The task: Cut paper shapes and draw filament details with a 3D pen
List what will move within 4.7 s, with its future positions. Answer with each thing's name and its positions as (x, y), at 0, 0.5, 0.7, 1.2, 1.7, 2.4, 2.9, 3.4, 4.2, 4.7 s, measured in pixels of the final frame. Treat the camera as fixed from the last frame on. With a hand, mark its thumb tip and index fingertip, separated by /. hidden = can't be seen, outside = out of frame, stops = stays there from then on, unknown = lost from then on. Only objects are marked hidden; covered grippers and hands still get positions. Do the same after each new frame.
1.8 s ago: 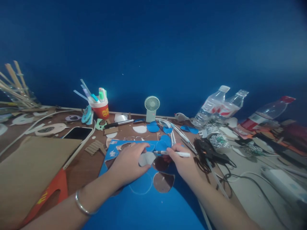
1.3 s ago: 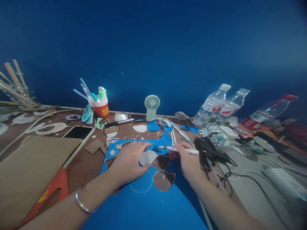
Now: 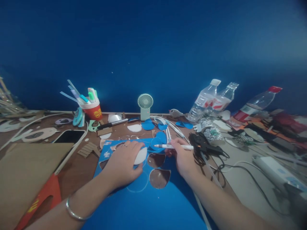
white marker pen: (174, 147) (174, 148) (171, 149) (171, 154) (173, 152) (170, 152) (171, 153) (173, 154) (172, 161) (169, 163)
white paper petal: (141, 156) (144, 162) (144, 163) (146, 162) (148, 166) stops
left hand: (141, 161)/(146, 145) (147, 172)/(149, 147) (143, 174)/(150, 144) (147, 172)/(149, 142) (144, 166)/(148, 164) (142, 165)/(146, 168) (144, 166)/(145, 169) stops
right hand: (171, 139)/(173, 148) (170, 141)/(167, 145) (165, 145)/(162, 149) (160, 152)/(163, 154) (164, 148)/(169, 156) (161, 149)/(166, 156) (162, 150)/(169, 156) (164, 152)/(170, 158) (160, 160)/(168, 164) (158, 164)/(166, 168)

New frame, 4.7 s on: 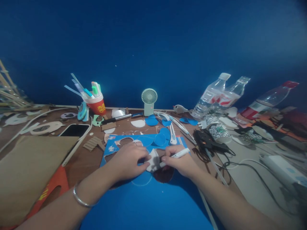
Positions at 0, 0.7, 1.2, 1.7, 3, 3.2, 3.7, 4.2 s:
white marker pen: (173, 158) (176, 151) (177, 148) (178, 150) (177, 155) (176, 157) (179, 153) (179, 154)
right hand: (162, 159)/(170, 163) (168, 149)/(174, 156) (168, 143)/(173, 150) (170, 147)/(175, 153) (169, 153)/(177, 158) (166, 157)/(173, 162) (171, 151)/(178, 157) (171, 151)/(177, 157)

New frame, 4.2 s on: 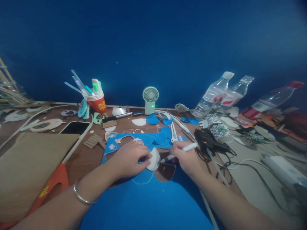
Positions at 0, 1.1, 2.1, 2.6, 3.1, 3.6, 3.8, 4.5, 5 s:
white marker pen: (180, 153) (176, 157) (181, 152) (182, 147) (181, 148) (171, 154) (170, 154) (171, 151) (169, 152)
left hand: (150, 161)/(149, 162) (150, 161)/(148, 162) (151, 161)/(149, 161) (156, 181)/(152, 158) (152, 169)/(158, 144) (150, 166)/(158, 147) (151, 166)/(158, 146) (154, 168)/(158, 143) (155, 166)/(158, 144)
right hand: (172, 150)/(179, 156) (167, 157)/(174, 161) (172, 148)/(179, 155) (173, 142)/(178, 149) (174, 139)/(175, 150) (163, 153)/(170, 158) (162, 152)/(170, 157) (163, 148)/(169, 155) (162, 149)/(168, 156)

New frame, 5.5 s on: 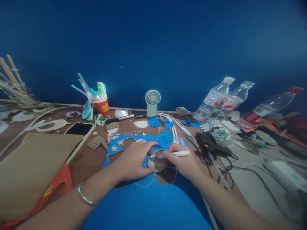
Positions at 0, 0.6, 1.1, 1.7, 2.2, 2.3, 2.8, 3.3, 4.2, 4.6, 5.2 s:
white marker pen: (171, 155) (174, 155) (176, 153) (174, 153) (174, 156) (175, 153) (175, 157) (176, 157) (181, 151) (184, 148) (182, 148)
white paper petal: (156, 164) (157, 163) (157, 163) (157, 163) (157, 163) (157, 163) (157, 163) (157, 163) (157, 163) (156, 162) (151, 157)
right hand: (164, 152)/(169, 159) (166, 151)/(174, 159) (168, 149)/(175, 157) (167, 149)/(173, 157) (167, 153)/(174, 159) (168, 150)/(175, 158) (168, 152)/(175, 160) (169, 153)/(175, 161) (175, 148)/(180, 156) (179, 141)/(183, 151) (171, 145)/(170, 144)

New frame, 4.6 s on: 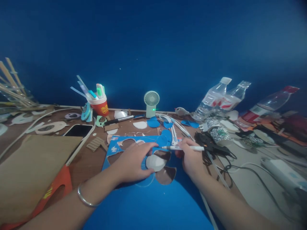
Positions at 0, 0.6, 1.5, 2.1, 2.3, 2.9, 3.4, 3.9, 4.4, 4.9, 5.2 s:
white marker pen: (183, 148) (181, 148) (178, 157) (178, 150) (177, 151) (176, 157) (176, 149) (176, 152) (177, 152) (173, 154) (174, 154)
white paper petal: (155, 163) (151, 158) (152, 158) stops
right hand: (178, 142)/(182, 151) (170, 145)/(169, 144) (164, 155)/(172, 162) (166, 147)/(171, 154) (166, 148)/(171, 156) (163, 156)/(171, 162) (165, 147)/(170, 154) (164, 149)/(169, 156) (163, 151)/(170, 157) stops

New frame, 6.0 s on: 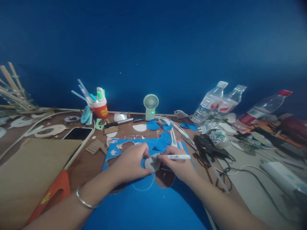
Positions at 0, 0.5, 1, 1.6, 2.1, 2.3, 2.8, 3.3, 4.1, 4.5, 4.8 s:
white marker pen: (173, 157) (177, 157) (185, 150) (177, 157) (172, 159) (174, 160) (176, 160) (180, 156) (184, 150) (172, 151) (169, 153)
white paper petal: hidden hidden (142, 145) hidden hidden hidden hidden hidden (146, 149) (146, 152) (145, 153)
left hand: (151, 169)/(146, 159) (150, 169)/(145, 160) (151, 171)/(151, 160) (152, 170)/(151, 159) (152, 171)/(149, 159) (152, 171)/(150, 159) (152, 171)/(150, 159) (151, 171)/(150, 159) (140, 149)/(146, 151) (146, 149)/(148, 137) (145, 151)/(150, 140)
right hand: (161, 155)/(167, 160) (165, 153)/(172, 160) (172, 145)/(177, 153) (164, 156)/(171, 161) (161, 161)/(168, 164) (161, 161)/(169, 164) (163, 159)/(171, 164) (167, 157)/(174, 162) (171, 147)/(177, 151) (171, 150)/(168, 148) (167, 152)/(164, 151)

